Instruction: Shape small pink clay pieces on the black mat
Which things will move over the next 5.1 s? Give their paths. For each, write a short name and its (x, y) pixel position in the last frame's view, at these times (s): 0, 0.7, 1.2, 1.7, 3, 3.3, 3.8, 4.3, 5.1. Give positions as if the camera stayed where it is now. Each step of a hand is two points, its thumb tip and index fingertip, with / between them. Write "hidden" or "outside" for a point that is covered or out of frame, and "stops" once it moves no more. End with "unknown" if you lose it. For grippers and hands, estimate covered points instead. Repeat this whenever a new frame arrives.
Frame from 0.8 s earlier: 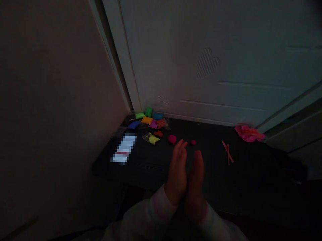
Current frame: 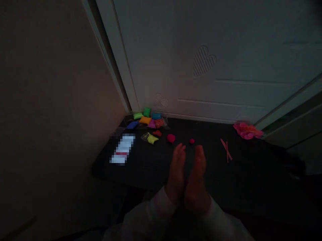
left hand: (182, 153)/(184, 146) (175, 152)/(177, 141) (179, 159)/(182, 147) (182, 160)/(193, 156) unknown

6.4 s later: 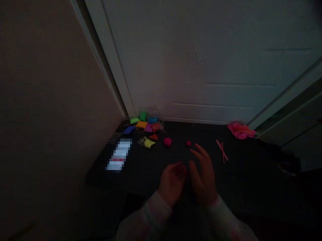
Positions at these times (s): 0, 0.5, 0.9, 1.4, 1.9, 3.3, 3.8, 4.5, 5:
small pink clay ball: (189, 143) (188, 143) (192, 133) (206, 105) (205, 104) (201, 103) (185, 144) stops
small pink clay piece: (178, 172) (176, 156) (175, 143) (188, 110) (191, 110) (185, 106) (185, 157) (184, 157) hidden
left hand: (177, 164)/(180, 163) (172, 153)/(172, 155) (175, 142)/(173, 140) (190, 119)/(188, 103) (191, 117)/(191, 103) (187, 109)/(184, 104) (189, 161)/(187, 156) (187, 159)/(184, 156) (188, 164)/(189, 162)
right hand: (192, 163)/(191, 150) (186, 144)/(187, 140) (192, 135)/(191, 130) (207, 109)/(207, 98) (205, 115)/(210, 98) (199, 110)/(201, 98) (184, 147)/(183, 143) (191, 141)/(188, 139) (195, 139)/(191, 138)

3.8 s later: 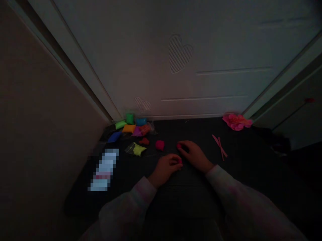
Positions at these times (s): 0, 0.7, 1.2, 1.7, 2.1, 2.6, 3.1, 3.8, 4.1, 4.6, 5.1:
small pink clay piece: (180, 162) (179, 162) hidden hidden hidden hidden hidden hidden (182, 168) stops
pink plastic clay knife: (220, 146) (220, 146) (220, 146) (220, 146) (220, 146) (220, 146) (220, 145) (219, 141) (224, 141) (213, 146) (188, 171)
thin pink sculpting stick: (221, 149) (221, 149) (221, 149) (221, 149) (221, 149) (221, 149) (217, 147) (211, 144) (214, 148) stops
left hand: (185, 166)/(183, 161) (182, 164)/(179, 161) (184, 169)/(185, 166) (183, 184)/(186, 172) (185, 187)/(186, 170) (188, 194)/(190, 174) (186, 189)/(189, 172) (186, 188)/(188, 168) (180, 177)/(178, 161) (182, 172)/(180, 170) (182, 172)/(181, 169)
right hand: (179, 149)/(177, 145) (186, 142)/(182, 139) (190, 139)/(185, 138) (190, 139)/(185, 139) (189, 139)/(185, 139) (191, 140)/(188, 138) (221, 150)/(222, 147) (216, 145)/(216, 144) (226, 145)/(226, 147) (214, 155)/(213, 151) (192, 179)/(186, 171)

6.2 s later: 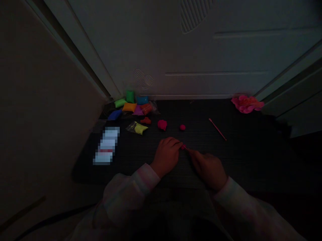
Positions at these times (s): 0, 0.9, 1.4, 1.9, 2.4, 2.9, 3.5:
small pink clay piece: (183, 147) (184, 147) (182, 145) (181, 145) (179, 142) (177, 141) (175, 139)
pink plastic clay knife: (189, 151) (191, 153) (197, 144) (205, 136) stops
left hand: (178, 149)/(184, 144) (183, 151)/(182, 147) (181, 148)/(183, 144) (180, 149)/(183, 144) (179, 146)/(182, 141) (178, 143)/(181, 140) (180, 144)/(178, 137)
right hand: (191, 157)/(187, 151) (189, 155)/(187, 151) (199, 149)/(196, 143) (188, 148)/(186, 140) (190, 143)/(190, 140) (193, 142)/(192, 137) (195, 141)/(194, 137)

